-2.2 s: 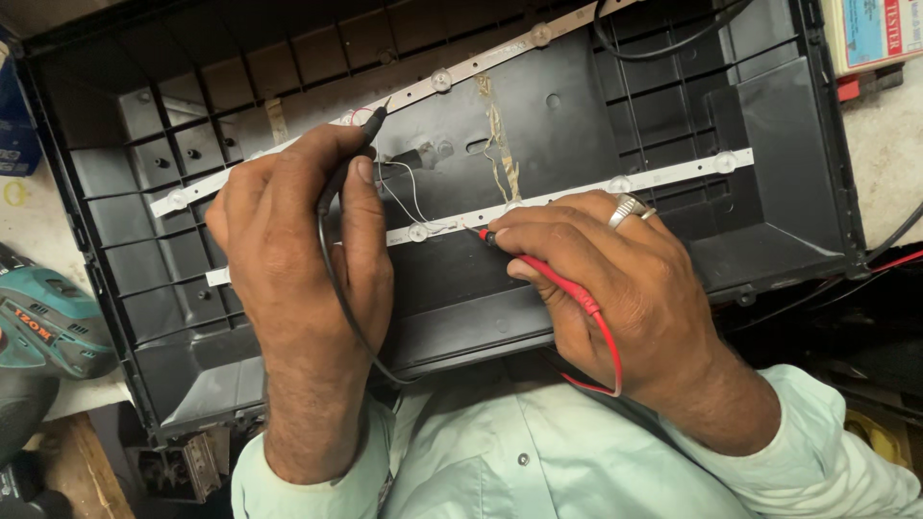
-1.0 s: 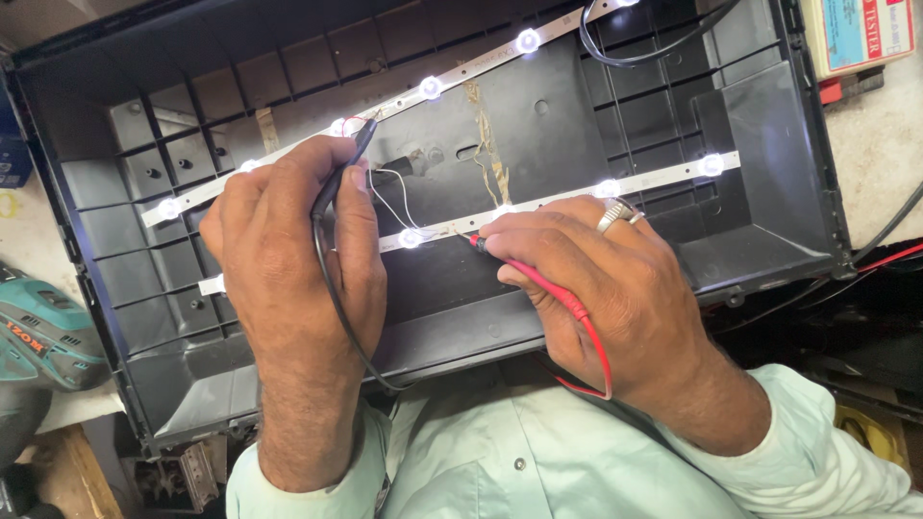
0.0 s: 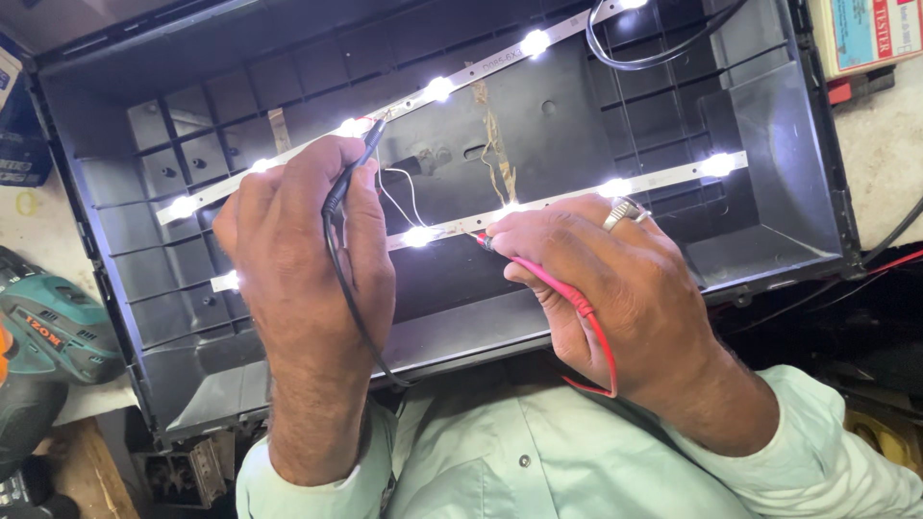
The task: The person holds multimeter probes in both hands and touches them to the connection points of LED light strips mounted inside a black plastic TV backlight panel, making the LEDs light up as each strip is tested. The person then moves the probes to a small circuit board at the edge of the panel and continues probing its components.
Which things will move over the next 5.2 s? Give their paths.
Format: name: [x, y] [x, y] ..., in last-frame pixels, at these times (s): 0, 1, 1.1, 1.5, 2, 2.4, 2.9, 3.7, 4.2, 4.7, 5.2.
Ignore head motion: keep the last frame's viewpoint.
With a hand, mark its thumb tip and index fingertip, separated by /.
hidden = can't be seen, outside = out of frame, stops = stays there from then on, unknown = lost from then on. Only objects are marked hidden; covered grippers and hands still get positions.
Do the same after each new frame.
black test probe: [355, 161] [355, 161] [355, 161] [355, 161] [356, 162] [357, 162] [357, 162] [272, 143] [288, 134] [297, 148] [289, 145]
left hand: [366, 176]/[355, 161] [366, 173]/[357, 163] [365, 176]/[357, 164] [367, 172]/[355, 162] [370, 171]/[352, 161] [368, 171]/[352, 157] [368, 170]/[352, 155] [345, 183]/[319, 146] [350, 183]/[330, 146] [349, 190]/[332, 153] [338, 193]/[325, 148]

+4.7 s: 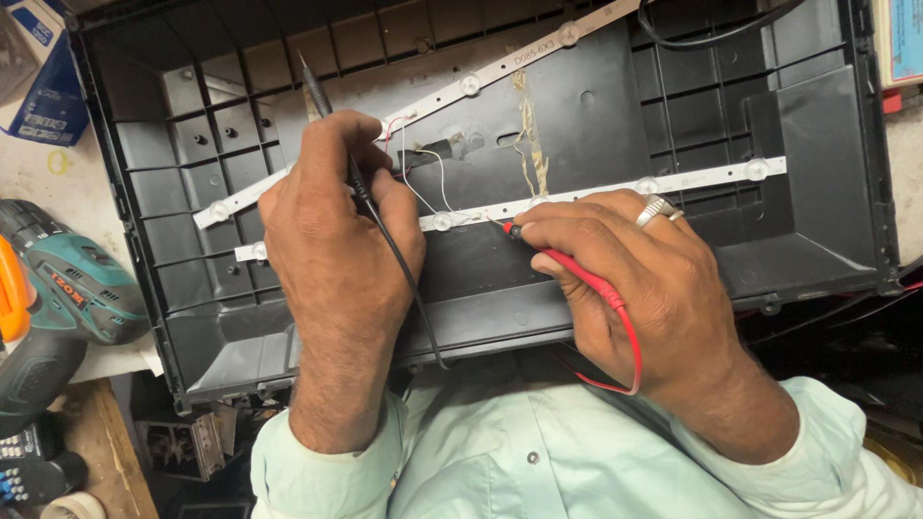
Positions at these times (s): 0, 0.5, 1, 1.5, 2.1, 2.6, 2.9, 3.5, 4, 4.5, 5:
black test probe: [333, 127] [326, 123] [317, 130] [382, 150] [380, 151] [374, 151] stops
left hand: [380, 172]/[368, 133] [369, 174]/[360, 129] [363, 148]/[337, 90] [391, 152]/[396, 134] [390, 152]/[394, 140] [383, 151]/[386, 147] [378, 152]/[382, 148] [378, 155]/[381, 151] [375, 159]/[381, 154] [374, 156]/[384, 151] [375, 159]/[386, 149]

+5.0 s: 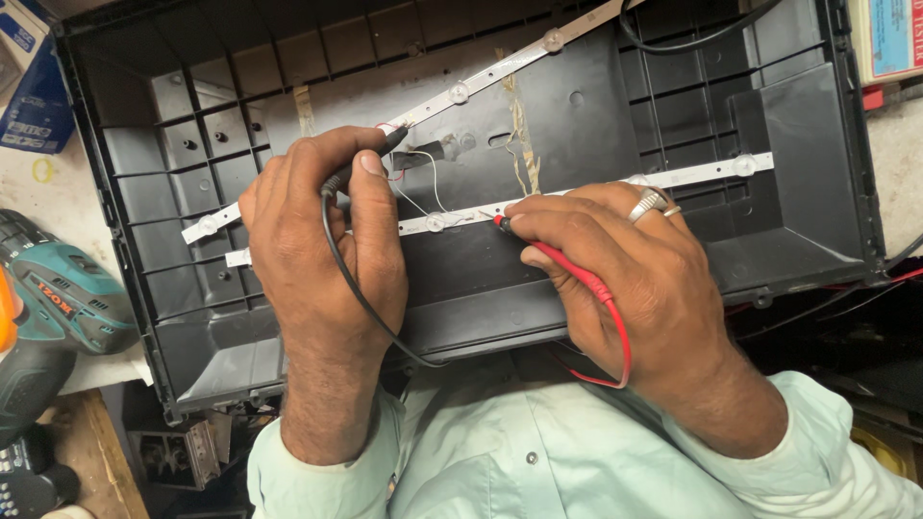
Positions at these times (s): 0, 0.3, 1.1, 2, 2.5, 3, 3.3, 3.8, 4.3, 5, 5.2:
red test probe: [551, 254] [549, 253] [466, 87] [442, 95] [429, 102] [432, 113] [431, 89] [395, 82] [412, 67] stops
left hand: [366, 160]/[377, 149] [366, 160]/[375, 155] [370, 171]/[378, 156] [370, 181]/[378, 155] [373, 176]/[376, 152] [372, 171]/[371, 146] [366, 171]/[362, 149] stops
right hand: [525, 252]/[523, 223] [527, 250]/[522, 225] [445, 106]/[452, 85] [424, 109]/[436, 97] [413, 115]/[426, 102] [416, 118]/[436, 112] [412, 116]/[428, 97] [416, 94]/[414, 84] [404, 93]/[421, 79] stops

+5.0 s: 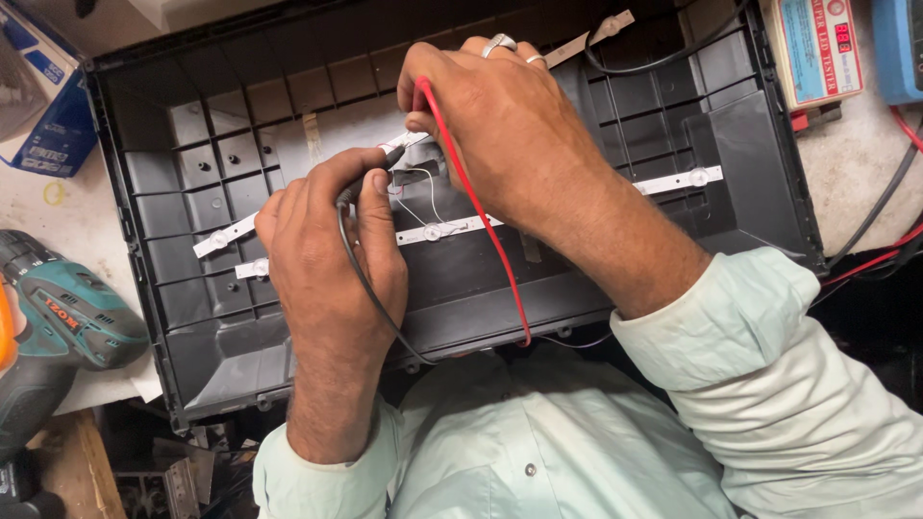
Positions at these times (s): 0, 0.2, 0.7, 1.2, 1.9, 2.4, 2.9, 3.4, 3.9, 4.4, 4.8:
black test probe: [372, 173] [370, 173] [376, 179] [375, 168] [360, 164] [365, 166] [363, 171] [365, 172] [363, 174] [343, 168] [358, 168]
left hand: [379, 176]/[375, 158] [376, 176]/[372, 157] [394, 182]/[382, 156] [393, 184]/[380, 155] [371, 171]/[364, 147] [375, 172]/[370, 148] [373, 172]/[371, 152] [374, 174]/[371, 155] [366, 182]/[366, 160] [346, 172]/[344, 159] [366, 171]/[362, 153]

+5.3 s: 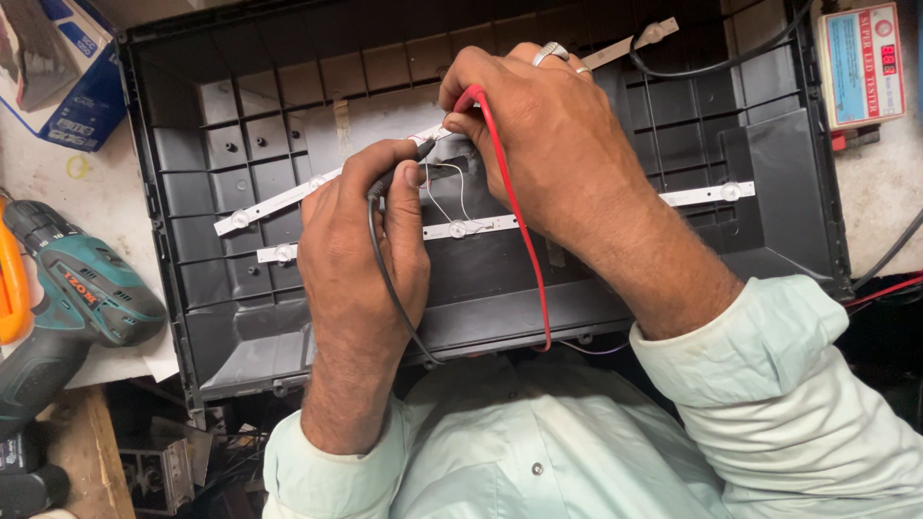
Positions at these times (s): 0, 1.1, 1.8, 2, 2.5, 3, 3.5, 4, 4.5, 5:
black test probe: [401, 166] [403, 170] [475, 283] [473, 283] [475, 284] [481, 285] [471, 279] [402, 181] [405, 162] [402, 161]
red test probe: [466, 99] [476, 99] [568, 244] [567, 245] [561, 248] [548, 251] [561, 252] [527, 135] [487, 131] [482, 131]
left hand: [411, 172]/[407, 153] [413, 169]/[411, 147] [477, 292]/[478, 270] [478, 292]/[479, 270] [477, 295]/[478, 273] [482, 294]/[483, 276] [469, 291]/[470, 272] [412, 194]/[410, 179] [412, 163]/[410, 142] [409, 164]/[407, 142]
right hand: [445, 117]/[464, 103] [450, 112]/[467, 94] [537, 242]/[542, 225] [535, 242]/[540, 225] [535, 243]/[538, 226] [530, 245]/[530, 228] [535, 247]/[540, 230] [494, 152]/[509, 145] [464, 141]/[471, 126] [461, 140]/[465, 125]

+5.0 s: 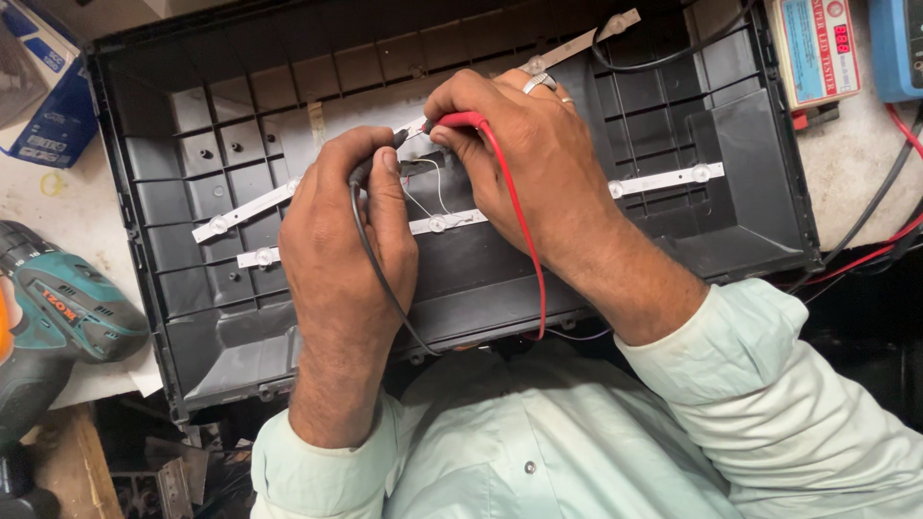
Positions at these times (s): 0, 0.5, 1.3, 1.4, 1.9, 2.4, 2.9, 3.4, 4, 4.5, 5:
red test probe: [454, 120] [454, 119] [454, 123] [454, 123] [450, 128] [451, 128] [452, 128] [540, 221] [543, 238] [536, 236] [531, 239]
right hand: [435, 129]/[437, 114] [432, 130]/[441, 117] [433, 136]/[441, 121] [432, 137]/[441, 122] [433, 143]/[441, 126] [435, 136]/[443, 126] [435, 138]/[443, 126] [506, 220]/[505, 201] [511, 235]/[512, 221] [509, 231]/[508, 216] [507, 233]/[503, 218]

